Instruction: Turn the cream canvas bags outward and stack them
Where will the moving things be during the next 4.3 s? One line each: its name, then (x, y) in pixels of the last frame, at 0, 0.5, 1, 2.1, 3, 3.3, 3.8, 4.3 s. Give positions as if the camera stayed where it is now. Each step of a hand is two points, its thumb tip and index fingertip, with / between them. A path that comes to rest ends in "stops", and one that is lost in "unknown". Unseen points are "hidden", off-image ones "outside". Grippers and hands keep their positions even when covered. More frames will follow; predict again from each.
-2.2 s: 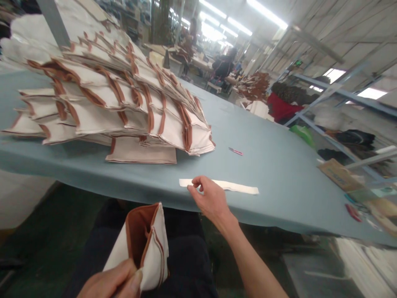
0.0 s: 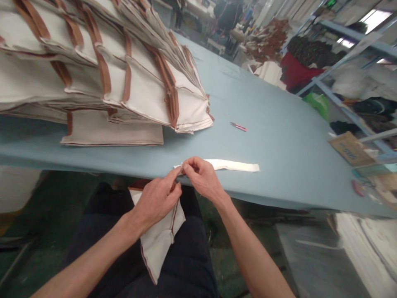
cream canvas bag with brown lining: (158, 232) (158, 232) (159, 233) (161, 236) (167, 231) stops
long stack of cream strips: (217, 165) (215, 167) (212, 169) (212, 169) (209, 168) stops
left hand: (177, 183)/(183, 169) (177, 183)/(182, 169) (175, 181)/(173, 163) (168, 188)/(162, 168) (188, 186)/(189, 170) stops
right hand: (184, 166)/(183, 171) (202, 149)/(199, 159) (198, 171)/(196, 168) (200, 169)/(196, 169) (201, 168)/(200, 171) (202, 167)/(200, 168) (199, 172)/(197, 172) (199, 186)/(198, 185)

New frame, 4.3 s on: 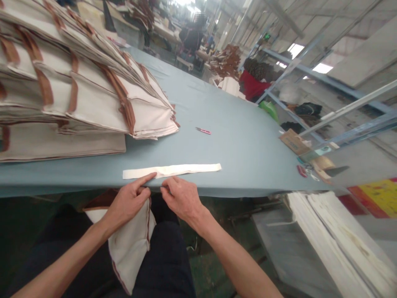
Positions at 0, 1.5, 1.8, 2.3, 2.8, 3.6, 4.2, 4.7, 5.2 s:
cream canvas bag with brown lining: (129, 237) (147, 235) (147, 236) (146, 237) (146, 233) (152, 232) (135, 241) (128, 244) (126, 245)
left hand: (149, 190)/(156, 175) (169, 189)/(173, 177) (169, 188)/(171, 175) (169, 187)/(171, 175) (170, 186)/(171, 174) (176, 184)/(179, 171) (147, 183)/(144, 174) (143, 187)/(142, 171) (142, 188)/(143, 173)
right hand: (164, 189)/(164, 189) (187, 170)/(183, 170) (188, 171)/(183, 169) (186, 171)/(184, 172) (187, 168)/(186, 172) (188, 164)/(186, 166) (188, 165)/(185, 168) (188, 165)/(186, 166) (187, 158)/(190, 156)

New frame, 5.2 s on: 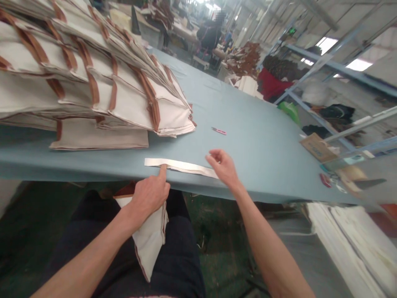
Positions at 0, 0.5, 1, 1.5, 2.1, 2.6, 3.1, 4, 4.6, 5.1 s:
cream canvas bag with brown lining: (148, 230) (147, 234) (146, 235) (151, 231) (154, 230) (147, 234) (149, 230) (131, 259) (100, 277) (118, 277)
thin white strip: hidden hidden (196, 154) (268, 168) (239, 192) (206, 160) (221, 159) (170, 178) (161, 218) (178, 251)
left hand: (162, 181)/(163, 167) (166, 186)/(163, 176) (161, 182)/(161, 164) (163, 180)/(160, 162) (160, 181)/(156, 161) (160, 185)/(163, 168) (160, 177)/(162, 162) (166, 209)/(169, 207) (147, 244)/(133, 261) (173, 293)/outside
right hand: (205, 156)/(207, 154) (169, 167)/(165, 164) (198, 144)/(197, 151) (270, 153)/(269, 156) (237, 162)/(235, 172) (191, 142)/(194, 142) (211, 144)/(214, 141) (159, 153)/(166, 168) (179, 179)/(185, 188) (188, 189)/(190, 197)

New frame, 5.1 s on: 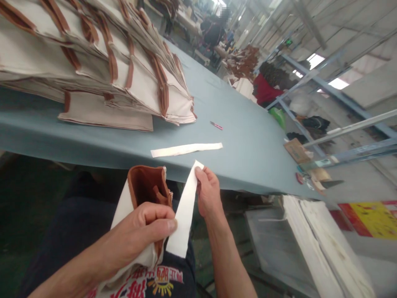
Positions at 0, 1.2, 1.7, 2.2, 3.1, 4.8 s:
cream canvas bag with brown lining: (141, 219) hidden hidden (103, 215) (135, 218) (129, 194)
thin white strip: (185, 209) (177, 221) (169, 219) (184, 207) (189, 181) (238, 128)
short thin white strip: hidden hidden hidden hidden (158, 180) (155, 136)
right hand: (193, 165)/(193, 174) (189, 193)/(194, 207) (187, 187)/(189, 201) (179, 205)/(194, 216) (209, 166)/(210, 181) (247, 114)/(250, 125)

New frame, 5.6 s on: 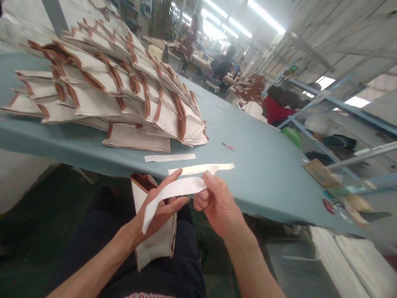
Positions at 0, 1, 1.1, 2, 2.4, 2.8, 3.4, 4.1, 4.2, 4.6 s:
cream canvas bag with brown lining: hidden (162, 245) (159, 242) (156, 233) (150, 232) (146, 236) (139, 237) (137, 238) (134, 239) (108, 250)
thin white strip: (174, 189) (172, 231) (173, 230) (187, 207) (171, 229) (172, 232) (161, 219) (161, 216) (164, 214) (144, 234)
right hand: (210, 169)/(207, 192) (197, 210)/(199, 217) (196, 219)/(201, 205) (181, 211)/(178, 229) (164, 245)/(184, 254) (166, 245)/(179, 253) (162, 231)/(164, 211) (168, 214)/(159, 217) (170, 211)/(164, 216) (142, 226)/(141, 237)

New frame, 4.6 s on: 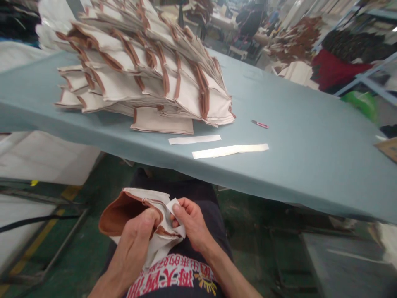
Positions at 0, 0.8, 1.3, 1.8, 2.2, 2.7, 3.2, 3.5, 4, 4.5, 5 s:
cream canvas bag with brown lining: (144, 222) (144, 226) (175, 231) (168, 225) (167, 226) (165, 226) (165, 229) (165, 229) (166, 228) (160, 222) (160, 220)
thin white strip: (174, 210) (185, 215) (184, 221) (184, 215) (181, 212) (181, 211) (180, 210) (179, 210) (182, 212) (187, 219) (194, 219)
left hand: (163, 207)/(152, 238) (162, 222)/(155, 238) (182, 201)/(176, 223) (178, 202)/(179, 220) (176, 202)/(178, 222) (175, 203)/(176, 222) (175, 201)/(171, 220) (179, 210)/(174, 220) (179, 209)/(172, 225) (182, 220)/(179, 237) (188, 215)/(182, 235)
right hand: (171, 204)/(172, 213) (182, 205)/(184, 216) (182, 217)/(186, 226) (185, 207)/(187, 216) (182, 204)/(185, 213) (180, 202)/(183, 213) (179, 203)/(182, 212) (179, 205)/(181, 213) (179, 205)/(181, 213) (179, 204)/(187, 215) (183, 194)/(188, 209)

